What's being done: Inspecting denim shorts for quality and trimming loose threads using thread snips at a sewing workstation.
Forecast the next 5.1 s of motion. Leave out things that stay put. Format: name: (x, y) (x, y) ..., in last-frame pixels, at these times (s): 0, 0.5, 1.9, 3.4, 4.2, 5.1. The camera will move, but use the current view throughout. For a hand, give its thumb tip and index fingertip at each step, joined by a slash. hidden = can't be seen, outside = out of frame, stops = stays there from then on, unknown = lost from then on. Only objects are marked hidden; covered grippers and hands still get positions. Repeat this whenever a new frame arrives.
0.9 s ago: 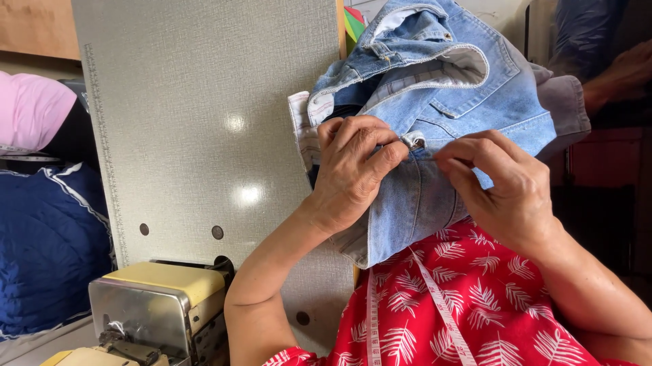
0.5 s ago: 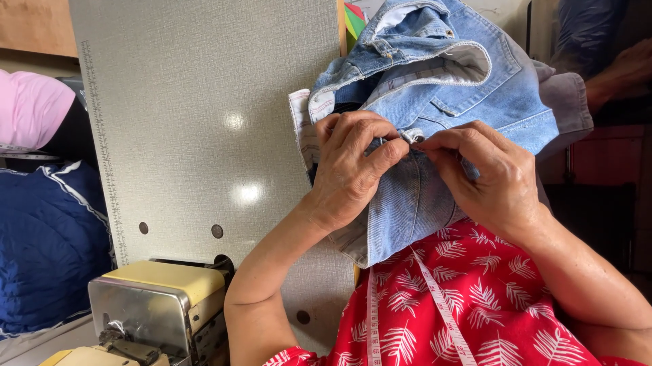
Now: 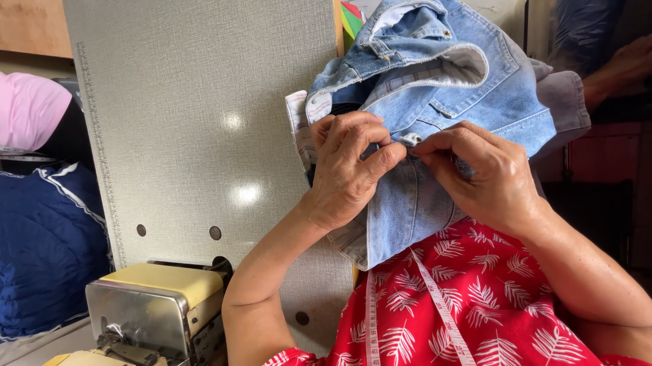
left hand: (384, 137)/(403, 153) (383, 137)/(389, 150) (373, 136)/(388, 148) (367, 145)/(381, 153) (378, 145)/(395, 155) (384, 148)/(399, 163)
right hand: (429, 151)/(422, 150) (430, 147)/(427, 146) (416, 152)/(412, 149) (421, 153)/(414, 151) (427, 158)/(418, 155) (426, 163)/(419, 155)

